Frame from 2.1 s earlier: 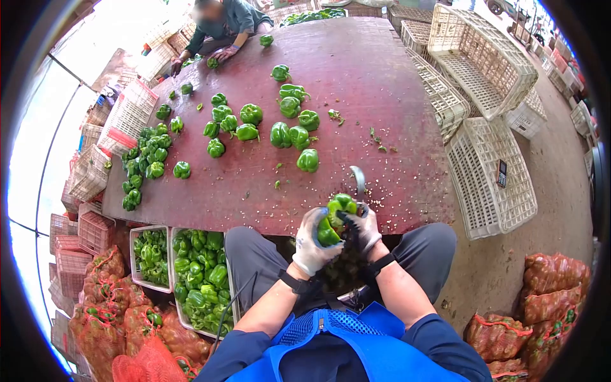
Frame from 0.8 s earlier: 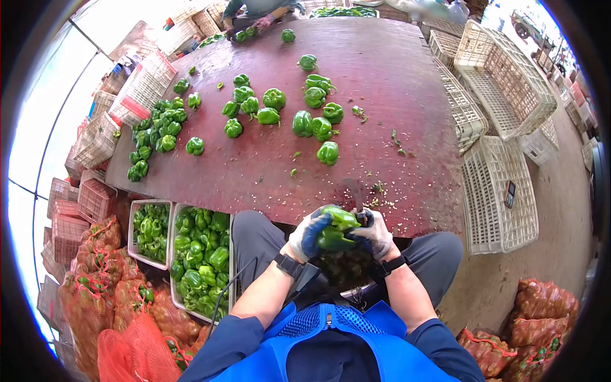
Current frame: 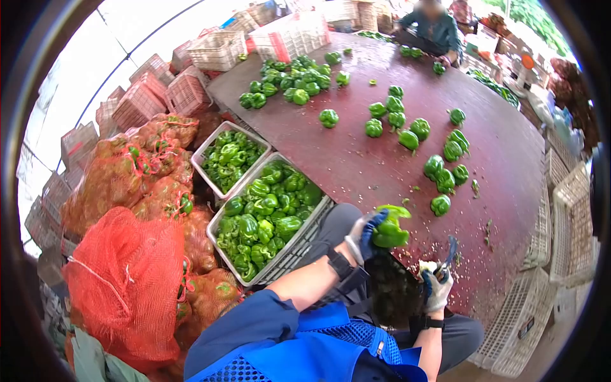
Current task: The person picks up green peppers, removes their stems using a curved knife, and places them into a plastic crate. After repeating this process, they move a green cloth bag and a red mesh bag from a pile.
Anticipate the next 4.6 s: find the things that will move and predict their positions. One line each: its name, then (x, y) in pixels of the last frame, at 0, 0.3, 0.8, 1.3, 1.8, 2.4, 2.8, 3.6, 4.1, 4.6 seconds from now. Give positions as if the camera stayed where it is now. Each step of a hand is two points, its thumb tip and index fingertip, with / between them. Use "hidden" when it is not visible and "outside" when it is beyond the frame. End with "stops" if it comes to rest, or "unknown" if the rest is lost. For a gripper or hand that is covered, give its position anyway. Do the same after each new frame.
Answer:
split green pepper: (390, 227) (300, 190) (229, 153) (229, 153) (229, 153) (229, 153) hidden hidden hidden hidden
curved knife: (449, 258) (429, 261) (424, 261) (417, 264) (431, 266) (441, 243) (449, 190) (511, 184) (509, 186) (513, 183)
pale pepper core: (427, 267) (413, 273) (411, 274) (404, 275) hidden hidden hidden hidden hidden hidden
green pepper: (328, 118) (328, 118) (328, 118) (328, 118) (328, 118) (328, 118) (349, 111) (394, 93) stops
green pepper: (373, 128) (373, 128) (373, 128) (373, 128) (373, 128) (373, 128) (373, 128) (432, 96) stops
green pepper: (419, 128) (419, 128) (419, 128) (419, 128) (419, 128) (419, 128) (419, 128) (471, 142) (499, 154) (498, 152)
green pepper: (409, 139) (409, 139) (409, 139) (409, 139) (409, 139) (409, 139) (409, 139) (461, 141) (491, 148) (488, 143)
green pepper: (396, 119) (396, 119) (396, 119) (396, 119) (396, 119) (396, 119) (396, 119) (462, 128) (496, 135) (489, 124)
green pepper: (377, 110) (377, 110) (377, 110) (377, 110) (377, 110) (377, 110) (377, 110) (455, 114) (499, 128) (496, 125)
green pepper: (393, 105) (393, 105) (393, 105) (393, 105) (393, 105) (393, 105) (393, 105) (470, 128) (506, 144) (503, 139)
green pepper: (395, 92) (395, 92) (395, 92) (395, 92) (395, 92) (395, 92) (395, 92) (448, 96) (451, 91) (451, 91)
long green pepper: (458, 139) (458, 139) (458, 139) (458, 139) (458, 139) (458, 139) (458, 139) (487, 153) (503, 170) (504, 168)
green pepper: (453, 151) (453, 151) (453, 151) (453, 151) (453, 151) (453, 151) (453, 151) (470, 158) stops
green pepper: (445, 180) (445, 180) (445, 180) (445, 180) (445, 180) (445, 180) (448, 165) (457, 163) (457, 163) (473, 179)
green pepper: (440, 204) (440, 204) (440, 204) (440, 204) (440, 204) (440, 204) (440, 204) (440, 204) (440, 204) (474, 202)
left hand: (384, 213)/(395, 213) (280, 180)/(293, 175) (203, 176)/(212, 179) (216, 203)/(223, 204) (249, 197)/(247, 192) (303, 150)/(285, 139) (358, 111)/(346, 101) (460, 119)/(451, 105) (495, 130)/(487, 115) (480, 177)/(474, 160)
right hand: (425, 272)/(432, 264) (413, 279)/(418, 275) (410, 278)/(413, 273) (403, 280)/(407, 273) (421, 279)/(425, 276) (432, 253)/(433, 249) (442, 196)/(445, 193) (502, 184)/(504, 182) (502, 184)/(503, 184) (508, 185)/(503, 185)

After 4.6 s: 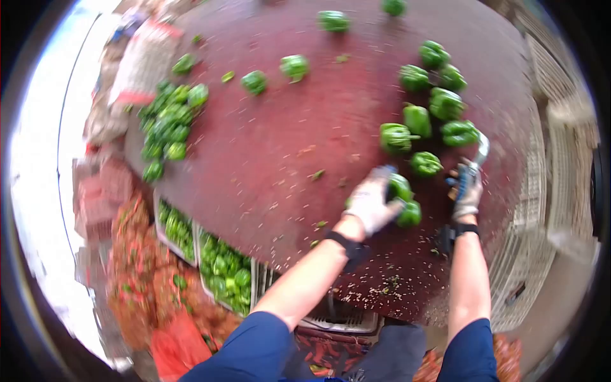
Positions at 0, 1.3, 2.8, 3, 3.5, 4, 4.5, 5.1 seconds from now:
red mesh bag: (181, 373) (181, 373) hidden (116, 317) (125, 311) (125, 311) (125, 311) hidden
green cloth bag: outside outside hidden (146, 344) (161, 344) stops
red and black patterned stool: (325, 353) (325, 353) (325, 353) (325, 353) (325, 353) (325, 353) (325, 353) (336, 340)
left hand: (401, 205)/(392, 167) outside unknown
right hand: (469, 166)/(462, 161) (340, 305)/(345, 295) unknown

